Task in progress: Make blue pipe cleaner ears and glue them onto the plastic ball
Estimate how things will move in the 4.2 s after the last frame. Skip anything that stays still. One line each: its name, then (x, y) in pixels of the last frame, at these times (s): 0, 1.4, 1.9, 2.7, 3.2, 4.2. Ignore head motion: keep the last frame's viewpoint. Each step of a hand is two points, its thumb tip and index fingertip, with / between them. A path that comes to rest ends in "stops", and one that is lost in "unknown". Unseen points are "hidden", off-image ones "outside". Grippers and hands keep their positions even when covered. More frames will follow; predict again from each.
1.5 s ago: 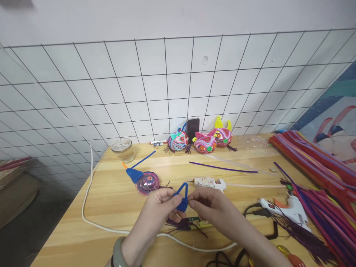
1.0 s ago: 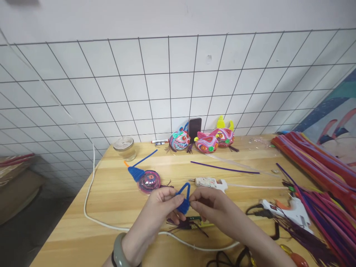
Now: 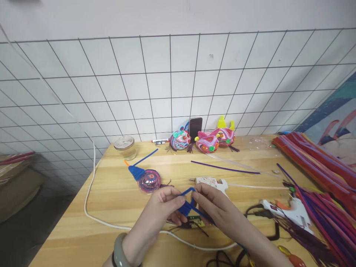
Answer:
blue pipe cleaner triangle: (186, 205) (183, 201) (184, 204) (188, 211) (194, 222) (189, 201)
left hand: (189, 197)/(186, 201) (186, 197)/(188, 199) (187, 201)/(188, 200) (191, 208)/(192, 199) (195, 220)/(200, 195) (189, 195)/(188, 198)
right hand: (190, 192)/(195, 205) (189, 204)/(189, 210) (192, 207)/(190, 214) (194, 214)/(193, 224) (196, 223)/(193, 209) (193, 197)/(197, 212)

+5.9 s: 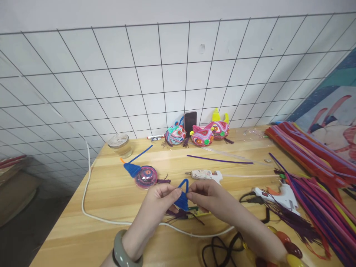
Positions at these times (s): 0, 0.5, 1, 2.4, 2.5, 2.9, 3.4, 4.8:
blue pipe cleaner triangle: (182, 199) (185, 194) (185, 192) (183, 190) (183, 190) (181, 189) (180, 188) (168, 177)
left hand: (184, 189)/(185, 196) (184, 189)/(187, 194) (182, 187)/(186, 193) (183, 189)/(182, 191) (185, 189)/(182, 191) (182, 188)/(181, 191) (184, 195)/(184, 193) (166, 183)/(167, 178)
right hand: (187, 195)/(191, 203) (187, 189)/(192, 198) (188, 187)/(193, 197) (186, 186)/(191, 195) (186, 186)/(191, 195) (188, 186)/(192, 189) (184, 193)/(181, 197) (231, 193)/(237, 203)

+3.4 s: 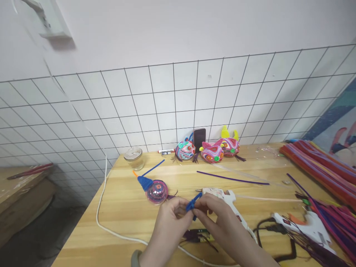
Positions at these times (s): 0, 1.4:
blue pipe cleaner triangle: (192, 205) (181, 192)
left hand: (196, 212)/(196, 210) (179, 198)/(180, 193)
right hand: (196, 210)/(194, 214) (246, 216)/(255, 229)

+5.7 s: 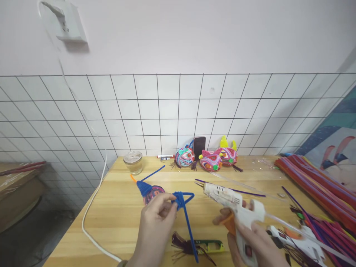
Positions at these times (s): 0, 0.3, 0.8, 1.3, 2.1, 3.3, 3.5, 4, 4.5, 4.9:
blue pipe cleaner triangle: (181, 200) (181, 200) (188, 206) (195, 212) (196, 213) (192, 209) (192, 209) (190, 211) stops
white hot glue gun: (236, 207) (222, 206) stops
left hand: (176, 203)/(177, 201) (176, 205)/(175, 200) (185, 206)/(175, 195) (194, 215)/(184, 202) (195, 217)/(187, 203) (191, 209)/(183, 200) (190, 207)/(184, 200) (192, 210)/(191, 215) (189, 207)/(189, 207) (193, 212)/(191, 212)
right hand: (230, 211)/(218, 217) (220, 207)/(227, 223) (202, 212)/(208, 214) (192, 211)/(191, 214) (193, 211)/(192, 217) (191, 209)/(190, 215) (192, 208)/(192, 216) (188, 213)/(186, 217) (190, 211)/(190, 221) (189, 211)/(190, 222)

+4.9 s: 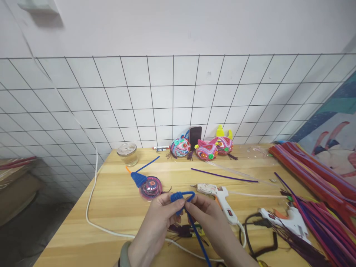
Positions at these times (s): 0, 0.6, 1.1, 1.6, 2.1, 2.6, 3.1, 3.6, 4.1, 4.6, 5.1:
blue pipe cleaner triangle: (181, 200) (180, 200) (180, 199) (176, 195) (182, 201) (185, 197) (185, 195) (185, 195) (186, 195) (190, 199) (190, 198)
left hand: (186, 201)/(185, 201) (185, 199)/(186, 201) (185, 198)/(186, 200) (182, 195)/(182, 194) (188, 202)/(188, 204) (185, 199)/(180, 187) (185, 210)/(192, 200) (183, 212)/(190, 203) (182, 207)/(190, 203) (184, 204)/(190, 204) (182, 204)/(189, 202)
right hand: (183, 200)/(184, 210) (183, 201)/(185, 212) (184, 201)/(188, 214) (188, 200)/(188, 207) (186, 210)/(187, 218) (188, 200)/(194, 213) (189, 201)/(194, 212) (187, 202)/(189, 212) (192, 204)/(190, 211) (191, 201)/(195, 207) (190, 204)/(189, 214)

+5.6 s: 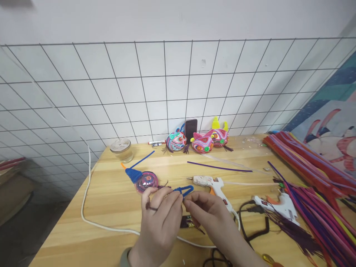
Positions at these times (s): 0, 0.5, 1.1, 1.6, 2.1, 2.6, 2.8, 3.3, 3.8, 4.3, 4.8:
blue pipe cleaner triangle: (183, 192) (186, 192) (183, 197) (183, 200) (182, 201) (178, 199) (180, 200) (182, 198) (181, 196) (183, 198) (179, 201)
left hand: (177, 202)/(185, 198) (179, 201)/(186, 199) (181, 194)/(181, 193) (184, 195)/(184, 196) (183, 195)/(183, 196) (179, 190)/(178, 192) (180, 190)/(179, 194) (180, 189)/(182, 189) (181, 197)/(181, 188) (183, 194)/(183, 190) (180, 193)/(181, 197)
right hand: (183, 199)/(186, 210) (184, 198)/(184, 205) (187, 196)/(184, 200) (187, 198)/(184, 203) (187, 199)/(185, 203) (188, 194)/(185, 197) (185, 198)/(182, 203) (188, 194)/(187, 202) (188, 195)/(187, 202) (187, 196)/(186, 204) (186, 199)/(184, 207)

